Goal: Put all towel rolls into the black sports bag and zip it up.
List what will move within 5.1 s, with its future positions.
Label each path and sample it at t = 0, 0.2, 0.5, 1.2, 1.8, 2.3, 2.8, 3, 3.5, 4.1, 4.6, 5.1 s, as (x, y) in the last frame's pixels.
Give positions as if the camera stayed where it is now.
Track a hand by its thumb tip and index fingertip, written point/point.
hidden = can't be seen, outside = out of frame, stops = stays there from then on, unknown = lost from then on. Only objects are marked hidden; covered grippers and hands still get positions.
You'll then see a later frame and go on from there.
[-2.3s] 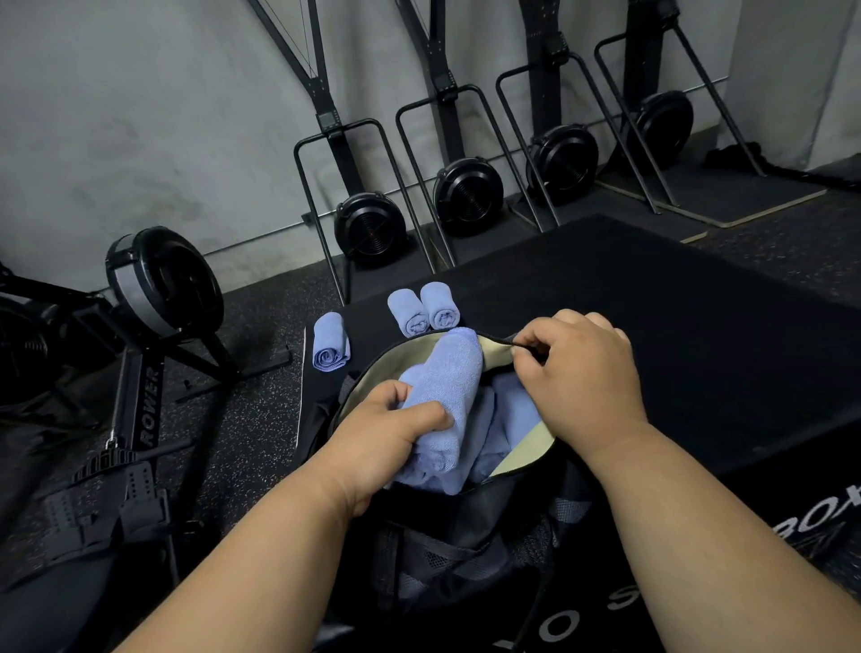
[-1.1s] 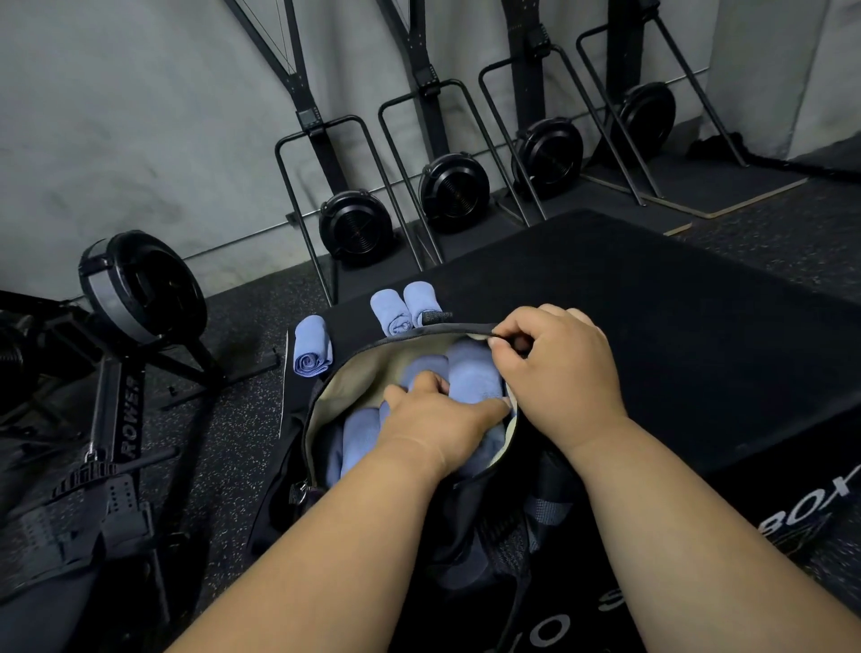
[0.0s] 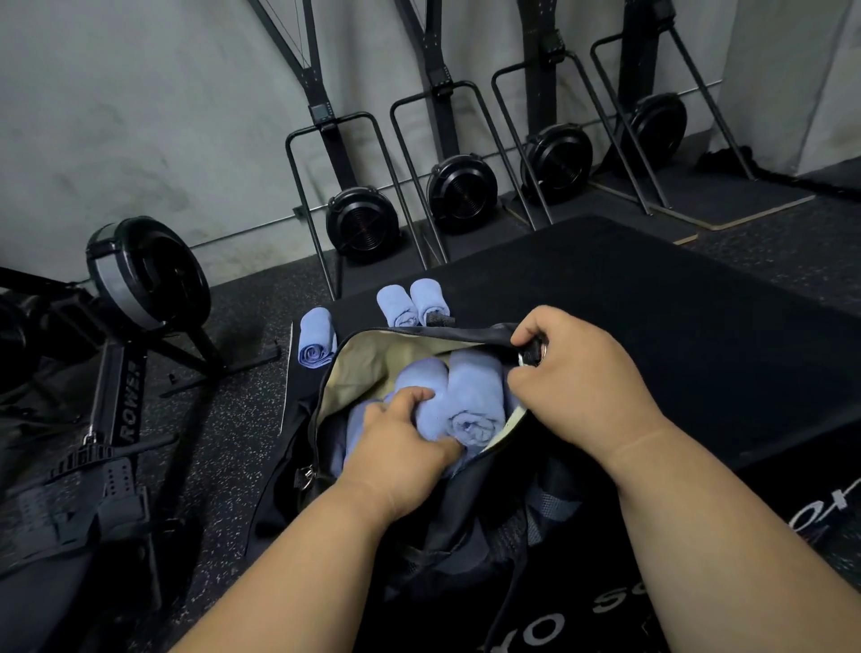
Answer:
black sports bag: (437, 495) (431, 499) (430, 499) (444, 495) (468, 490) (465, 487) (466, 494) (468, 494) (472, 494) (466, 503) (434, 503) (440, 497)
blue towel roll: (475, 400) (480, 403) (486, 404) (498, 390) (514, 380) (511, 383) (518, 398) (517, 391) (519, 391) (505, 391) (505, 400) (505, 400)
blue towel roll: (424, 389) (427, 393) (432, 381) (432, 381) (432, 381) (432, 381) (432, 381) (432, 381) (432, 381) (432, 381) (432, 381) (455, 388)
left hand: (460, 442)/(434, 394) (439, 421)/(437, 390) (477, 406)/(449, 394) (519, 406)/(482, 416) (532, 373)/(509, 380) (516, 358)/(548, 374) (528, 379)/(539, 388) (522, 381)/(539, 386) (543, 390)/(535, 393) (519, 384)/(481, 378) (446, 401)/(407, 373) (469, 370)/(442, 373)
right hand: (528, 374)/(519, 346) (533, 378)/(521, 353) (534, 385)/(518, 360) (537, 380)/(515, 355) (544, 376)/(522, 349) (551, 367)/(531, 343) (546, 370)/(524, 348) (543, 369)/(522, 347) (542, 375)/(520, 350) stops

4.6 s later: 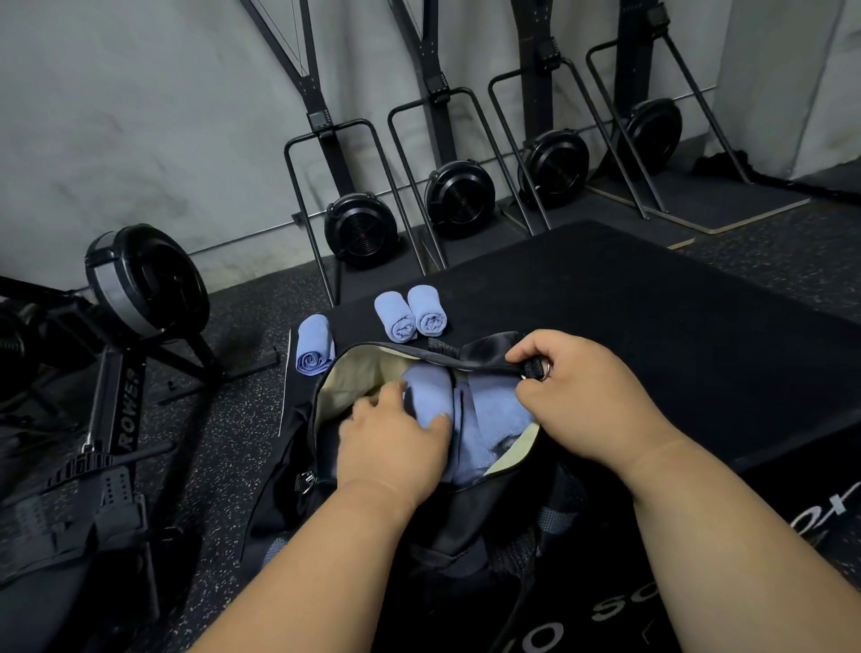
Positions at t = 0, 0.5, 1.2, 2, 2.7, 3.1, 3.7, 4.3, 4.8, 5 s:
blue towel roll: (429, 400) (449, 397) (448, 394) (461, 390) (461, 406) (456, 430) stops
left hand: (441, 409)/(403, 381) (465, 378)/(438, 380) (466, 394)/(420, 369) (482, 397)/(437, 379) (458, 404)/(431, 376) (437, 370)/(426, 354) (402, 316)/(384, 293) (413, 308)/(391, 306) (405, 318)/(384, 315) (390, 304)/(388, 310)
right hand: (532, 386)/(509, 363) (531, 384)/(507, 361) (532, 386)/(506, 361) (530, 377)/(502, 350) (511, 374)/(492, 356) (510, 366)/(495, 357) (497, 332)/(482, 328) (480, 340)/(477, 331) (478, 338)/(474, 327) (465, 345)/(465, 326)

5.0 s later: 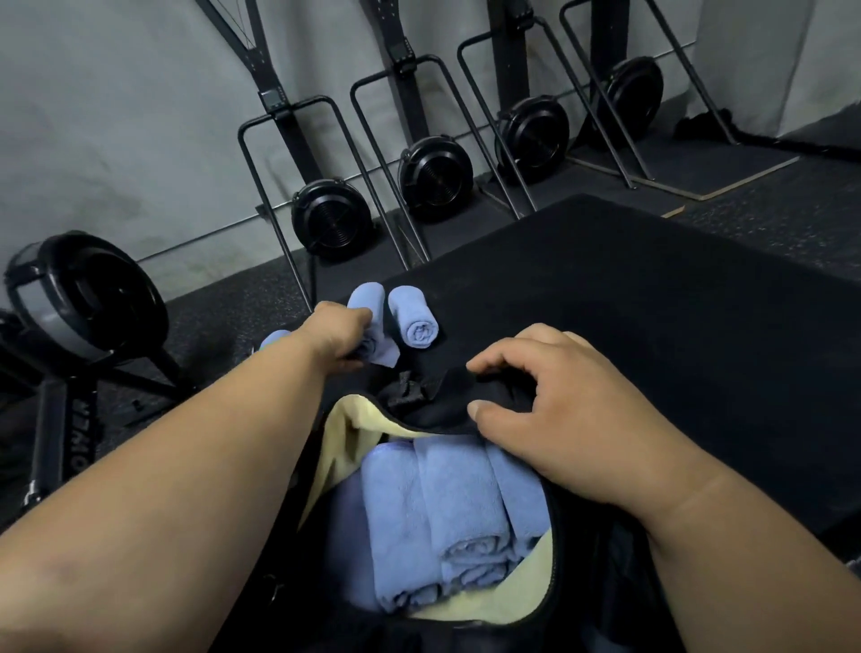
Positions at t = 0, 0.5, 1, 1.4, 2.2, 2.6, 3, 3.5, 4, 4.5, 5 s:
blue towel roll: (367, 320) (300, 413) (355, 559) (361, 556) (393, 506) (397, 508) (402, 508) (383, 494) stops
blue towel roll: (413, 316) (413, 316) (413, 316) (413, 316) (413, 316) (413, 316) (413, 316) (413, 316) (417, 317) (415, 315) (381, 299)
left hand: (364, 321)/(362, 328) (275, 440)/(305, 437) (356, 596)/(339, 531) (372, 542)/(375, 563) (406, 504)/(399, 490) (411, 500)/(378, 479) (418, 506)/(374, 458) (359, 374)/(346, 393) (422, 327)/(397, 329) (440, 305)/(418, 323) (389, 304)/(361, 266)
right hand: (469, 402)/(466, 367) (454, 506)/(425, 456) (441, 576)/(415, 506) (436, 557)/(411, 492) (460, 554)/(432, 489) (456, 556)/(427, 494) (453, 548)/(427, 493) (467, 483)/(452, 463) (500, 364)/(506, 354) (518, 338)/(518, 335) (489, 341)/(491, 331)

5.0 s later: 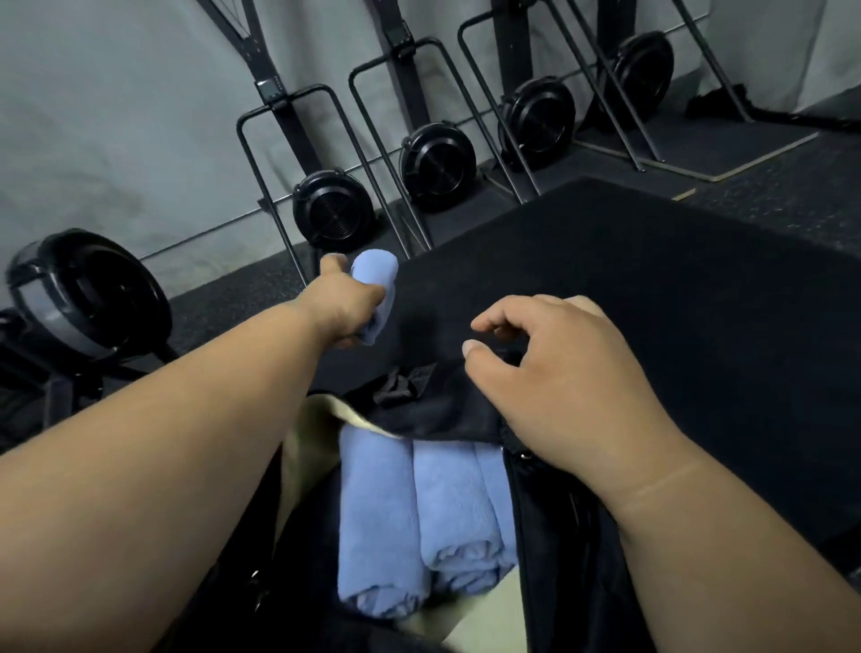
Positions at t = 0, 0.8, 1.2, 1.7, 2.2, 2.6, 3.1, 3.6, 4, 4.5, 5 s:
black sports bag: (430, 592) (430, 592) (430, 592) (430, 592) (425, 636) outside outside outside outside outside outside
blue towel roll: (373, 292) (212, 613) (250, 561) (293, 583) (278, 568) (268, 598) (284, 587) (286, 589) (270, 591) (284, 583) (296, 538)
left hand: (375, 297)/(347, 258) outside/(184, 581) (246, 613)/(229, 533) (287, 621)/(311, 622) (253, 652)/(242, 616) (212, 620)/outside (237, 560)/(240, 514) (240, 522)/(204, 487) (155, 553)/(130, 535) (258, 543)/(251, 578) (273, 502)/(293, 493)
right hand: (470, 336)/(474, 325) outside/(274, 563) (307, 604)/(271, 491) outside/(274, 545) outside/(286, 562) outside/(264, 582) outside/(237, 616) outside/(231, 610) outside/(209, 625) outside (302, 646)/outside

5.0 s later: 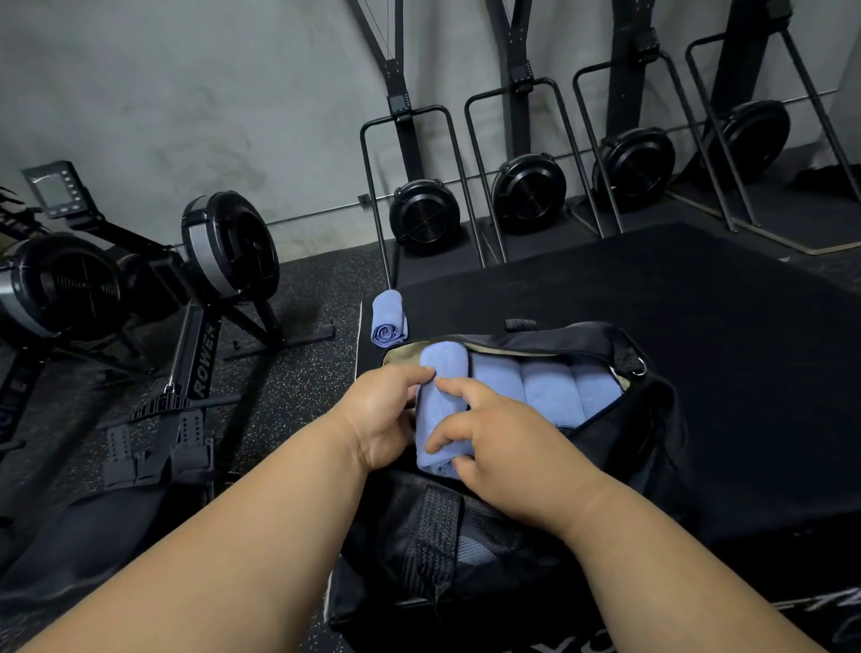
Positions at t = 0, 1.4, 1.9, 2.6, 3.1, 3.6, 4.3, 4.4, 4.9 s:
black sports bag: (498, 514) (498, 514) (493, 505) (482, 499) (495, 477) stops
blue towel roll: (387, 318) (387, 318) (387, 318) (387, 318) (390, 312) (391, 310) (378, 301) (371, 287) (381, 327)
left hand: (434, 378)/(443, 379) (432, 373)/(433, 382) (396, 409)/(396, 410) (379, 370)/(372, 374) (386, 324)/(375, 324) (393, 323)/(375, 316) (370, 305)/(356, 303) (359, 293)/(346, 289) (347, 362)/(340, 347)
right hand: (457, 452)/(420, 448) (453, 437)/(442, 399) (460, 440)/(441, 414) (432, 421)/(424, 390) (445, 389)/(430, 375) (439, 381)/(429, 367) (435, 384)/(430, 359) (429, 384)/(428, 351) (445, 330)/(392, 353)

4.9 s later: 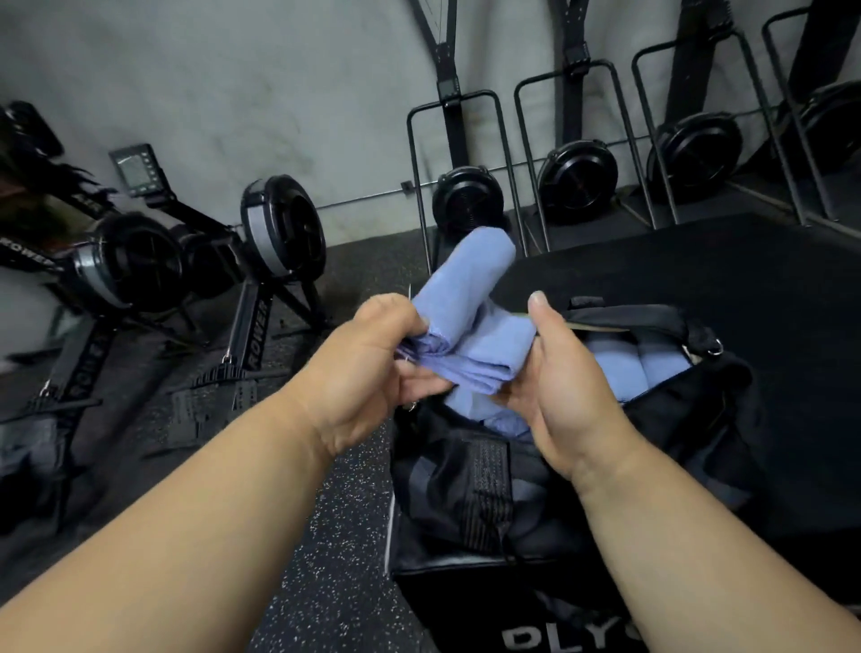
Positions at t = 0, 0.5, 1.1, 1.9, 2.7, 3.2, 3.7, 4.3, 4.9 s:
black sports bag: (538, 464) (538, 464) (548, 464) (561, 461) (554, 435) (548, 440) (552, 454) stops
blue towel roll: (460, 299) (452, 349) (515, 352) (483, 393) (459, 386) (456, 391) (459, 402) (446, 399) (458, 391)
left hand: (431, 329)/(422, 316) (454, 383)/(447, 322) (449, 397)/(466, 385) (432, 387)/(443, 364) (415, 380)/(432, 331) (411, 388)/(428, 339) (423, 399)/(445, 359) (418, 416)/(414, 437) (434, 399)/(427, 424)
right hand: (521, 304)/(465, 326) (470, 370)/(464, 353) (518, 331)/(508, 341) (489, 369)/(495, 394) (468, 369)/(469, 374) (452, 361)/(463, 343) (449, 415)/(451, 369) (447, 425)/(446, 376) (477, 428)/(467, 387)

